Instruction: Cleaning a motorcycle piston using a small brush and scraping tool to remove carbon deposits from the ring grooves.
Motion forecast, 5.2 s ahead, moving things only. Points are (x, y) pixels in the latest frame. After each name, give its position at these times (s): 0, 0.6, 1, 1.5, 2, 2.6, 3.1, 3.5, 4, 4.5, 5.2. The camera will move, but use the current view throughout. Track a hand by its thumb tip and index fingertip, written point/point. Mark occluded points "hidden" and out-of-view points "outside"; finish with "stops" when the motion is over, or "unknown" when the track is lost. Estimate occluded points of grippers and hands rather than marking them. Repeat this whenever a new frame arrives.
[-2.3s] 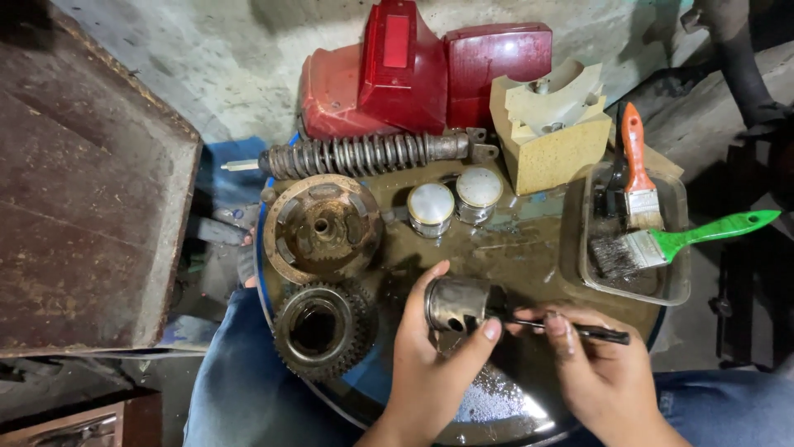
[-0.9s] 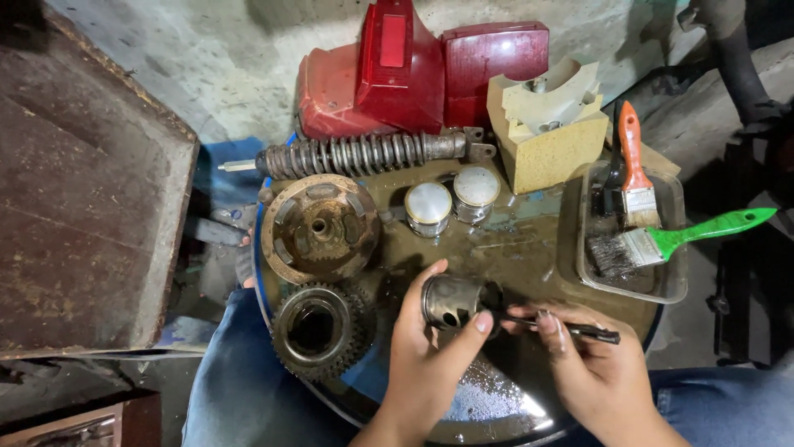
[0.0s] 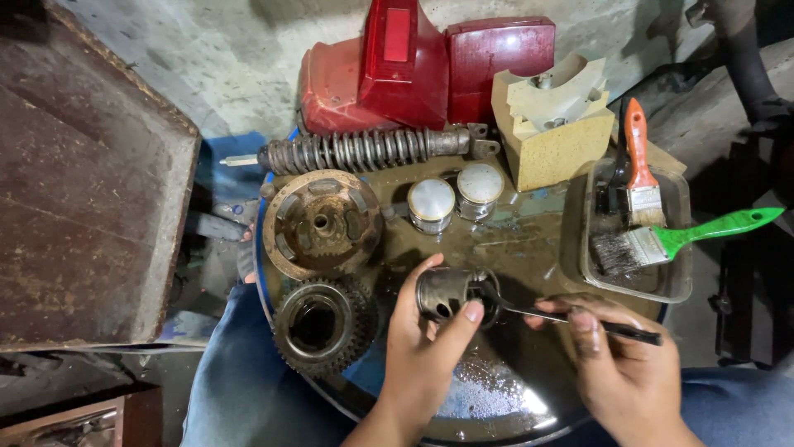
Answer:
small black cleaning brush: (571, 319) (563, 319) (572, 318) (552, 320) (565, 318) (553, 319) (574, 314) (567, 315) (551, 326) (577, 321) (580, 318)
left hand: (475, 306)/(447, 259) (475, 306)/(444, 259) (480, 307)/(443, 256) (491, 314)/(448, 259) (477, 304)/(443, 252) (487, 310)/(450, 257) (477, 306)/(437, 255) (489, 311)/(447, 256) (486, 311)/(453, 259) (474, 304)/(443, 255) (472, 301)/(443, 254)
right hand: (576, 314)/(547, 308) (563, 317)/(540, 308) (578, 311)/(553, 305) (546, 319)/(528, 310) (568, 317)/(546, 307) (550, 320)/(531, 312) (582, 313)/(557, 305) (567, 312)/(545, 310) (546, 321)/(526, 315) (581, 315)/(556, 307) (583, 312)/(561, 307)

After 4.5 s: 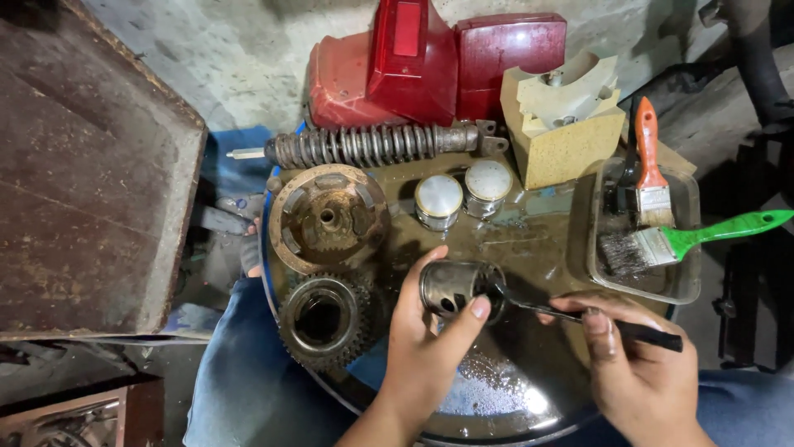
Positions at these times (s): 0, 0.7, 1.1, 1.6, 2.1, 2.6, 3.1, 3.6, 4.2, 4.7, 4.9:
dirty metal piston: (460, 289) (458, 289) (464, 292) (473, 298) (467, 293) (474, 298) (467, 292) (479, 299) (465, 289) (478, 299) (462, 288)
small black cleaning brush: (583, 319) (587, 316) (584, 317) (563, 324) (580, 322) (565, 324) (578, 312) (577, 311) (586, 305) (567, 308) (578, 301)
left hand: (481, 301)/(449, 251) (479, 298)/(449, 250) (487, 303)/(455, 253) (497, 314)/(465, 259) (489, 303)/(462, 252) (504, 317)/(469, 258) (488, 304)/(457, 253) (510, 325)/(470, 257) (495, 310)/(449, 247) (511, 327)/(458, 256) (494, 311)/(446, 247)
right hand: (588, 314)/(563, 305) (590, 310)/(567, 306) (587, 308)/(563, 304) (556, 321)/(532, 314) (584, 315)/(554, 311) (564, 316)/(534, 312) (586, 305)/(555, 299) (581, 307)/(548, 306) (601, 299)/(564, 299) (577, 296)/(539, 300) (589, 292)/(550, 292)

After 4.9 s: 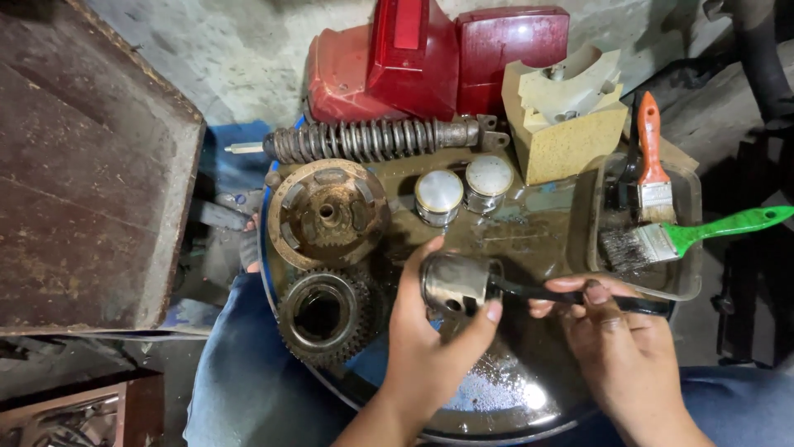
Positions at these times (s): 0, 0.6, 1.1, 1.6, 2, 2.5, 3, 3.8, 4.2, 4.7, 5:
dirty metal piston: (460, 284) (465, 288) (450, 278) (452, 279) (453, 280) (459, 281) (467, 290) (459, 287) (463, 292) (469, 298) (472, 306)
small black cleaning brush: (577, 298) (550, 306) (584, 289) (600, 303) (585, 311) (561, 320) (560, 329) (551, 329) (542, 329) (534, 331) (541, 344)
left hand: (493, 308)/(445, 243) (500, 312)/(455, 247) (457, 284)/(440, 242) (466, 290)/(442, 243) (469, 291)/(443, 243) (488, 301)/(445, 243) (496, 313)/(457, 251) (486, 308)/(448, 250) (492, 315)/(454, 252) (497, 319)/(462, 261) (500, 325)/(464, 267)
right hand: (588, 289)/(549, 289) (564, 301)/(528, 295) (619, 290)/(577, 278) (609, 299)/(577, 290) (595, 333)/(576, 304) (592, 327)/(538, 315) (573, 323)/(536, 320) (592, 349)/(554, 334) (581, 347)/(546, 337) (554, 345)/(524, 335) (565, 354)/(531, 344)

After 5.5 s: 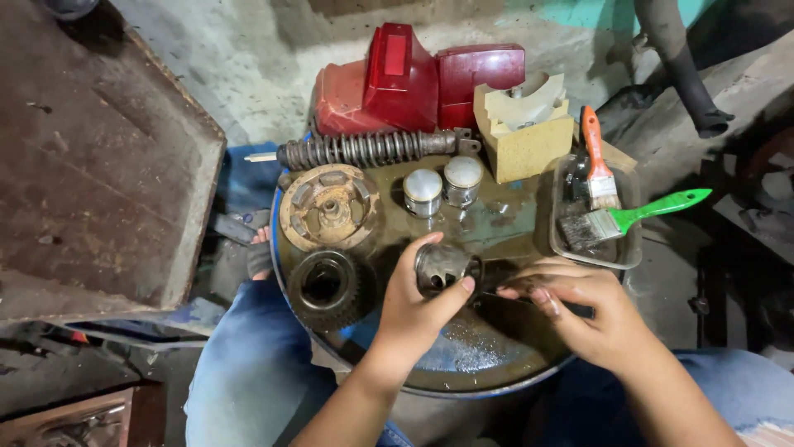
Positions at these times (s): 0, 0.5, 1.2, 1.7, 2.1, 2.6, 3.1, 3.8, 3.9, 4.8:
dirty metal piston: (447, 272) (460, 266) (462, 273) (455, 270) (449, 262) (442, 245) (433, 242) (426, 240) stops
small black cleaning brush: (511, 294) (541, 288) (547, 298) (528, 299) (526, 290) (498, 262) (489, 263) (482, 250) (493, 246) (481, 247)
left hand: (466, 279)/(443, 237) (480, 272)/(457, 230) (477, 274)/(463, 235) (473, 276)/(451, 233) (462, 264)/(450, 230) (452, 256)/(443, 217) (443, 250)/(433, 215) (441, 255)/(422, 213) stops
right hand: (536, 295)/(504, 295) (583, 300)/(542, 298) (584, 312)/(538, 304) (543, 310)/(507, 302) (549, 293)/(509, 290) (510, 264)/(484, 268) (505, 264)/(482, 270) (496, 251)/(484, 258) (512, 242)/(504, 259) (493, 245)/(492, 262)

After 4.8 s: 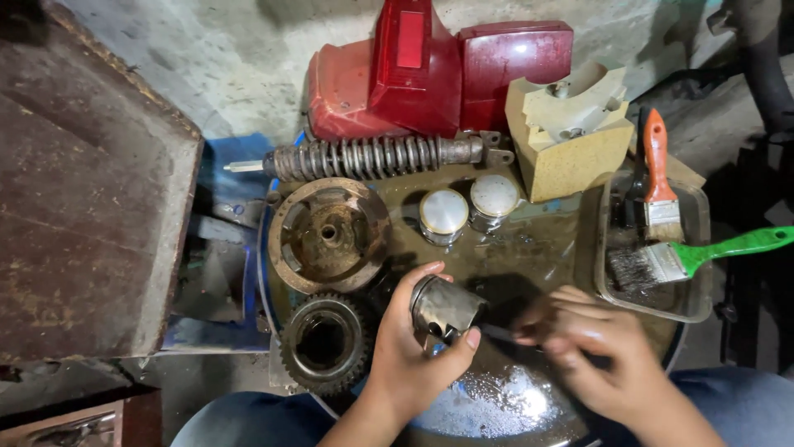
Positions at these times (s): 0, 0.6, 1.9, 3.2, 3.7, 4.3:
small black cleaning brush: (527, 340) (547, 338) (542, 335) (523, 324) (550, 322) (530, 328)
left hand: (472, 333)/(444, 270) (463, 321)/(441, 267) (469, 331)/(440, 270) (471, 329)/(430, 267) (465, 321)/(427, 264) (481, 341)/(437, 271)
right hand: (549, 348)/(539, 355) (577, 353)/(544, 352) (578, 334)/(533, 335) (553, 307)/(510, 325) (595, 293)/(534, 315) (573, 298)/(521, 330)

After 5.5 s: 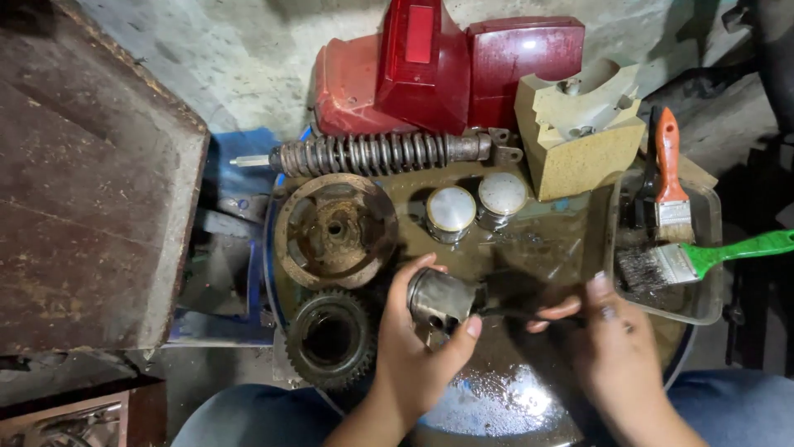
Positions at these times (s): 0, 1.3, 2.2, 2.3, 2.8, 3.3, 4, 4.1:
small black cleaning brush: (553, 319) (550, 320) (526, 326) (547, 320) (568, 318) (537, 322) (572, 316) (553, 323)
right hand: (599, 280)/(537, 323) (591, 285)/(538, 326) (570, 304)/(519, 330) (590, 295)/(536, 317) (630, 280)/(570, 315) (582, 290)/(533, 322) (624, 279)/(568, 313) (606, 297)/(543, 321)

